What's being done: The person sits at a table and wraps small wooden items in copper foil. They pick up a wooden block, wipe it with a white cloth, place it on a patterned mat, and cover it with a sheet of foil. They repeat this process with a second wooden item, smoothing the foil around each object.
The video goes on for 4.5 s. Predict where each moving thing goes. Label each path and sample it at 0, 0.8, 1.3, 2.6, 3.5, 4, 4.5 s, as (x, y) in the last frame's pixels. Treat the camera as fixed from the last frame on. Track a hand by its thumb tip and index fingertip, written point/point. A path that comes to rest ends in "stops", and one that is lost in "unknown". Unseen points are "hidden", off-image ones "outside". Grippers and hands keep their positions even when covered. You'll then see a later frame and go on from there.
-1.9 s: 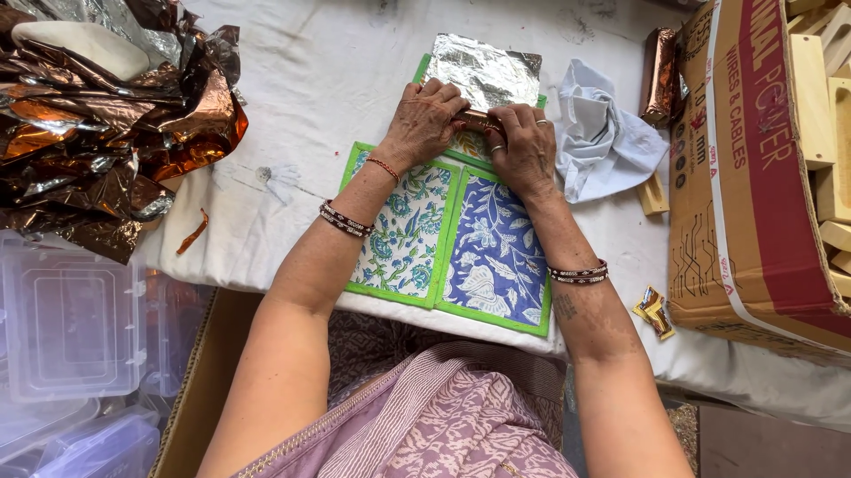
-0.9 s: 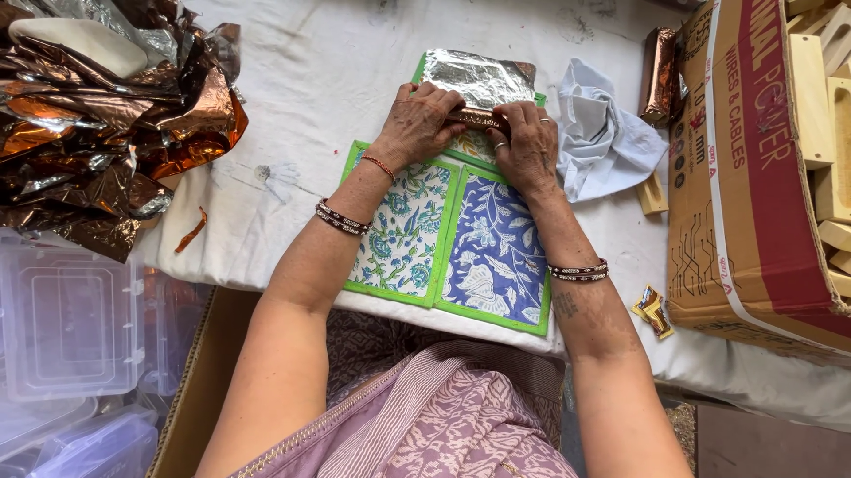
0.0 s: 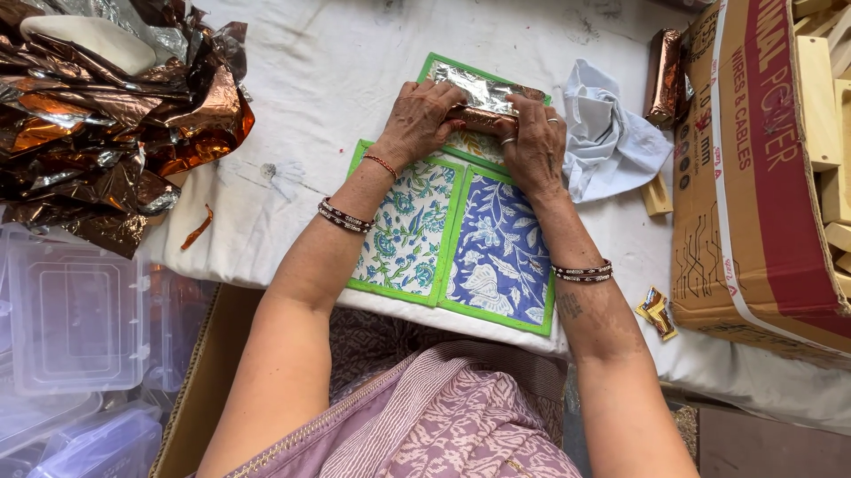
right hand: (503, 124)/(507, 102) (507, 122)/(504, 115) (497, 127)/(505, 111) (499, 129)/(496, 120) (496, 148)/(498, 116) (497, 133)/(500, 114) (496, 138)/(500, 114)

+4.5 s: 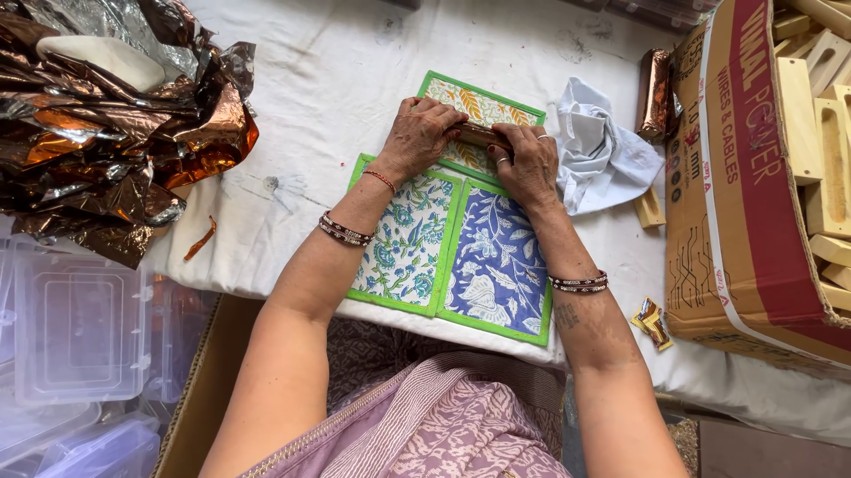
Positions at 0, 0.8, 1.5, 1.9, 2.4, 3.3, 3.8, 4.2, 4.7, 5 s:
clear plastic box: (81, 323) (81, 323) (81, 323) (81, 323) (81, 323) (81, 323) (81, 323) (97, 313) (150, 308) (356, 219)
left hand: (455, 130)/(463, 117) (525, 264)/(552, 246) outside outside outside (213, 249)/(189, 234) (141, 303)/(41, 249) (177, 278)/(48, 227) (218, 295)/(93, 213) (377, 265)/(334, 128)

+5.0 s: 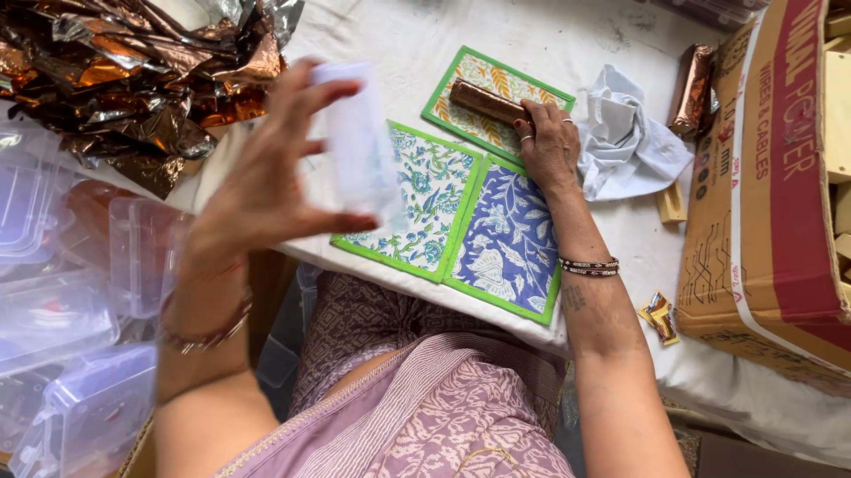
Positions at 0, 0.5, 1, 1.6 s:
copper foil-wrapped block: (493, 105) (494, 107) (494, 108) (531, 98)
clear plastic box: (356, 146) (495, 69) (475, 71) (493, 75)
left hand: (381, 224)/(353, 83) (470, 98)/(454, 2) (435, 63)/(414, 33) (485, 135)/(459, 55)
right hand: (517, 122)/(525, 101) (520, 132)/(532, 105) (529, 121)/(535, 104) (548, 119)/(562, 104)

